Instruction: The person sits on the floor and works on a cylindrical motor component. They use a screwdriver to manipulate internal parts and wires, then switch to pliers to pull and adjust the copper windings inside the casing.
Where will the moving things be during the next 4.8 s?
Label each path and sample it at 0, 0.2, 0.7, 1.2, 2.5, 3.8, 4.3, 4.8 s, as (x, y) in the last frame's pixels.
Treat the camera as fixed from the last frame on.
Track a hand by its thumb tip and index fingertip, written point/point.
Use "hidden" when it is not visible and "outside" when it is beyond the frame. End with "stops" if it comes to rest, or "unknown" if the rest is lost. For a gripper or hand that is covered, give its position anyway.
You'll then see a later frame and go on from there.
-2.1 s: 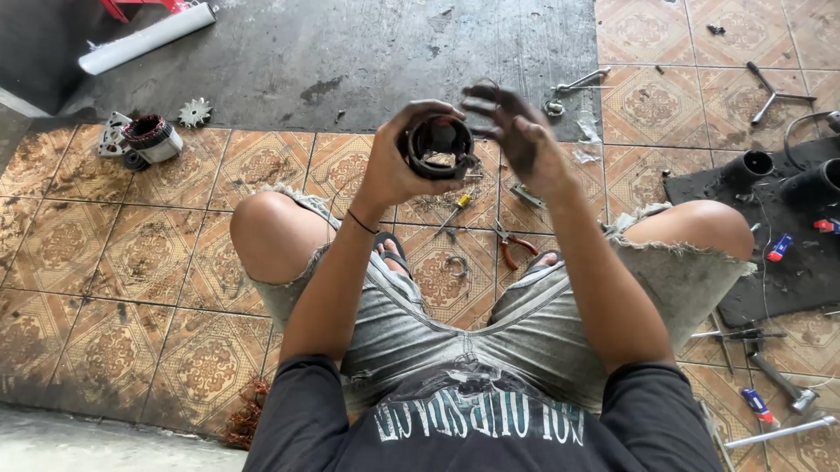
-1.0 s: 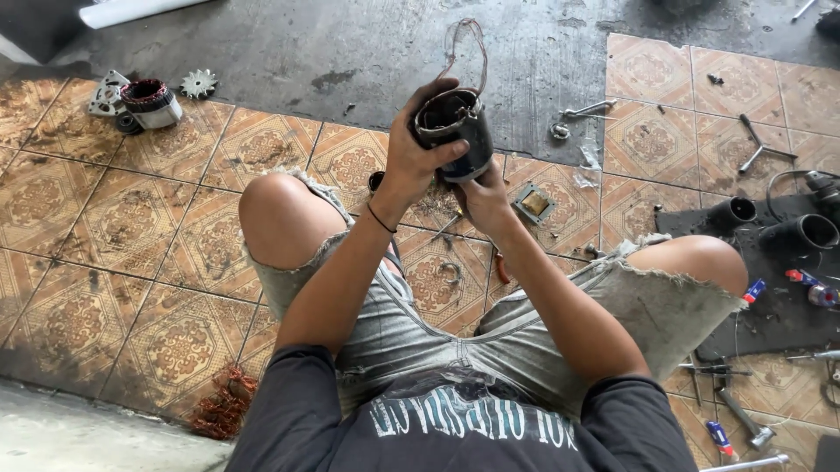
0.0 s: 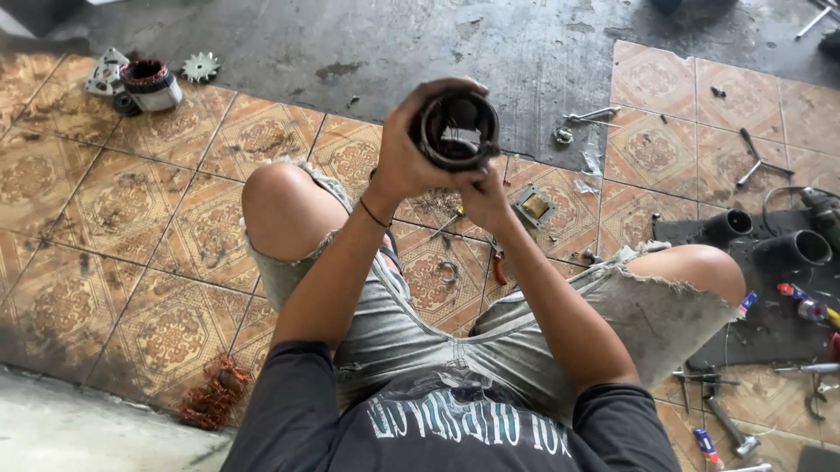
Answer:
black cylindrical motor casing with copper windings: (455, 128) (476, 143) (477, 152) (499, 170) (415, 98) (429, 96) (456, 123) (471, 161)
left hand: (487, 174)/(469, 86) (512, 197)/(501, 102) (502, 198)/(498, 113) (513, 214)/(515, 138) (402, 109)/(398, 42) (404, 87)/(431, 57) (469, 162)/(471, 74) (499, 215)/(498, 119)
right hand: (449, 169)/(440, 150) (478, 164)/(472, 158) (524, 148)/(524, 111) (488, 159)/(498, 118) (502, 158)/(510, 183) (469, 149)/(460, 143) (461, 167)/(461, 163) (492, 144)/(484, 142)

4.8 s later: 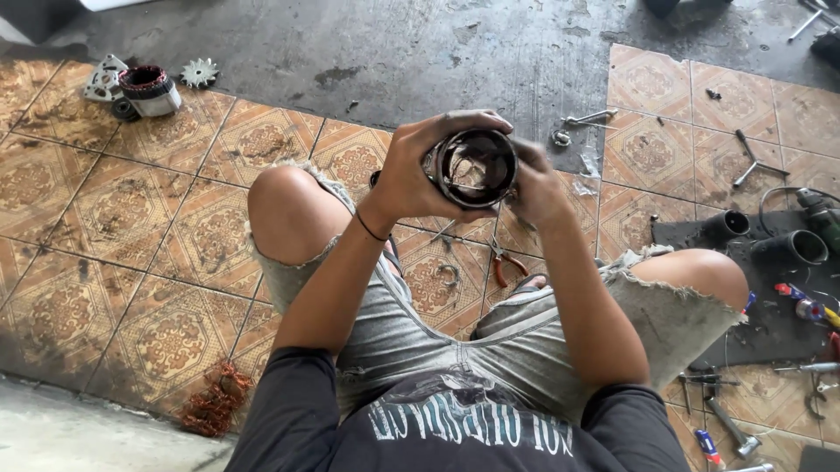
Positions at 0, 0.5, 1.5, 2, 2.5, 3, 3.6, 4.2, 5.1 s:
black cylindrical motor casing with copper windings: (472, 167) (492, 178) (461, 220) (465, 216) (462, 171) (415, 148) (432, 165) (455, 197) (467, 231)
left hand: (501, 219)/(499, 125) (486, 201)/(518, 146) (458, 247)/(481, 192) (470, 245)/(493, 184) (482, 205)/(477, 140) (432, 170)/(409, 116) (460, 202)/(441, 121) (473, 233)/(472, 164) (449, 234)/(493, 208)
right hand: (491, 149)/(483, 146) (488, 211)/(491, 196) (469, 224)/(472, 204) (475, 209)/(475, 209) (473, 218)/(459, 188) (429, 252)/(439, 266) (456, 213)/(451, 222) (463, 216)/(456, 199) (461, 252)/(466, 245)

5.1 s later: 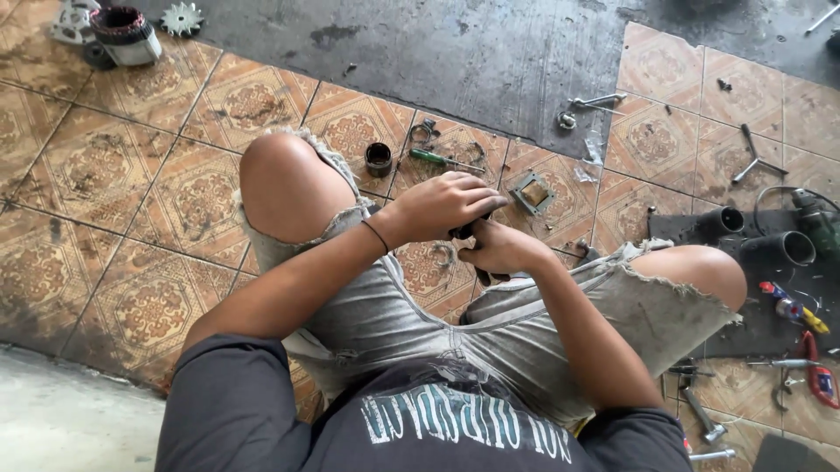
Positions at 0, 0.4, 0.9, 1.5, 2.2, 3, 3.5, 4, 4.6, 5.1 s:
black cylindrical motor casing with copper windings: (467, 223) (469, 228) (467, 204) (479, 210) (473, 215) (479, 219) (463, 186) (418, 137) (344, 101) (367, 100)
left hand: (448, 225)/(498, 203) (446, 232)/(497, 212) (450, 217)/(498, 178) (464, 249)/(504, 178) (460, 252)/(496, 188) (481, 263)/(511, 189) (473, 221)/(488, 150) (403, 138)/(422, 83) (310, 89)/(349, 63) (328, 79)/(372, 59)
right hand: (459, 244)/(464, 236) (454, 238)/(462, 242) (465, 232)/(464, 224) (480, 217)/(487, 225) (485, 211)/(494, 167) (503, 205)/(508, 210) (536, 180)/(512, 178) (459, 202)/(450, 204) (449, 197)/(446, 149) (443, 190)/(435, 205)

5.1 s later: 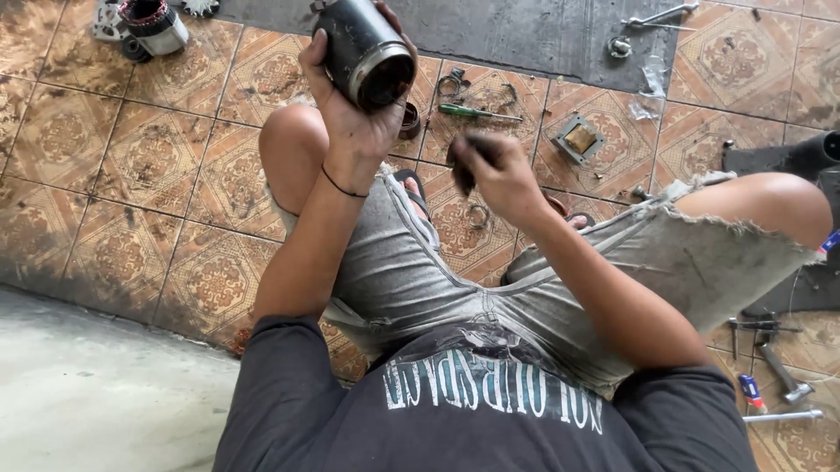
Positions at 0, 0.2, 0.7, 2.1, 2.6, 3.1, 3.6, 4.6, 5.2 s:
black cylindrical motor casing with copper windings: (366, 55) (371, 55) (427, 94) (491, 173) (497, 170) (490, 165) (488, 181) (447, 116) (378, 93)
left hand: (319, 38)/(367, 7) (328, 43)/(374, 8) (438, 104)/(422, 25) (479, 199)/(522, 139) (486, 215)/(528, 133) (476, 206)/(507, 134) (480, 224)/(512, 156) (465, 143)/(461, 55) (402, 107)/(372, 16)
right hand: (460, 147)/(453, 165) (477, 146)/(464, 130) (453, 146)/(457, 132) (489, 196)/(496, 186) (504, 162)/(538, 191) (492, 153)/(519, 189) (625, 96)/(651, 113) (484, 163)/(469, 163) (483, 148)/(470, 146)

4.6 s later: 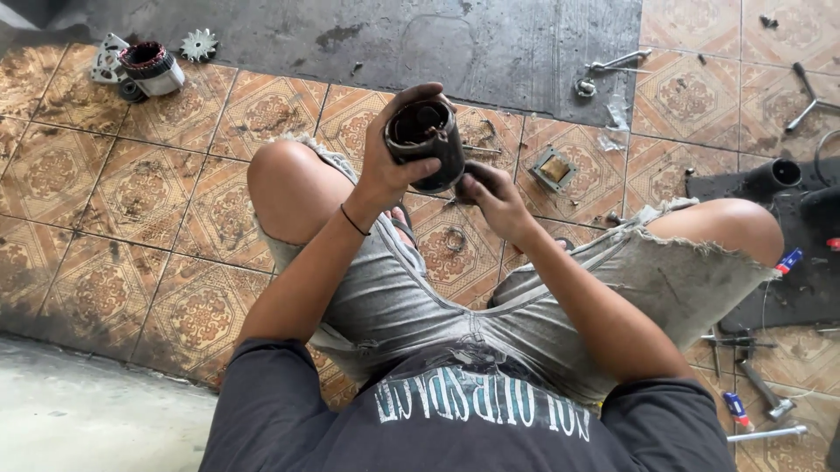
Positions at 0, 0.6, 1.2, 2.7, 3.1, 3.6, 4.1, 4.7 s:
black cylindrical motor casing with copper windings: (425, 142) (362, 121) (375, 115) (374, 97) (384, 101) (407, 114) (406, 116) (387, 105)
left hand: (441, 164)/(435, 89) (384, 134)/(357, 57) (391, 126)/(366, 58) (342, 79)/(367, 72) (360, 88)/(388, 64) (392, 103)/(410, 67) (392, 103)/(411, 66) (376, 100)/(381, 57)
right hand: (463, 186)/(449, 186) (462, 174)/(450, 173) (535, 137)/(502, 106) (427, 171)/(428, 195) (436, 172)/(425, 150) (438, 160)/(435, 149) (430, 166)/(429, 157) (421, 192)/(407, 174)

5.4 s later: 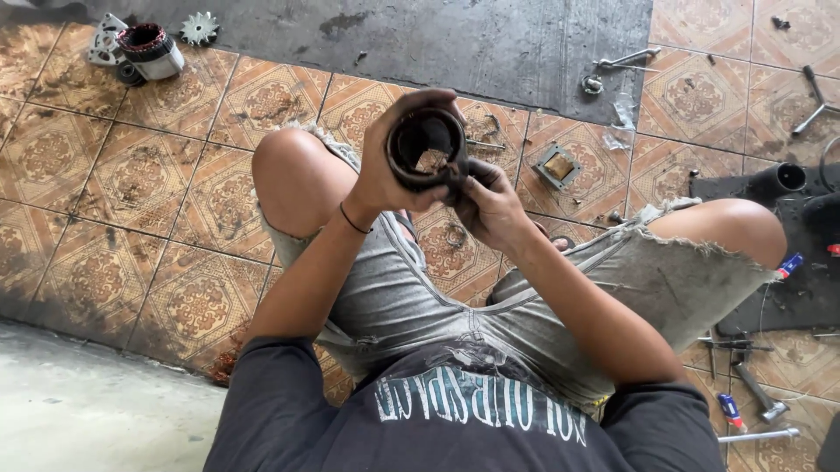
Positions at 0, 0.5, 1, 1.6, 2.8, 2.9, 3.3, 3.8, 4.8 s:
black cylindrical motor casing with copper windings: (428, 149) (449, 196) (469, 211) (466, 184) (464, 217) (473, 207) (508, 152) (510, 106) (510, 125)
left hand: (451, 186)/(450, 97) (466, 223)/(472, 154) (456, 222)/(499, 186) (458, 224)/(493, 151) (435, 245)/(476, 202) (444, 239)/(477, 202) (492, 188)/(529, 125) (504, 137)/(530, 80) (499, 160)/(537, 105)
right hand: (463, 182)/(449, 169) (537, 206)/(512, 196) (461, 243)/(470, 231) (473, 191)/(491, 201) (486, 217)/(480, 207) (503, 211)/(506, 199) (545, 124)/(553, 138) (554, 74)/(541, 63) (519, 137)/(510, 129)

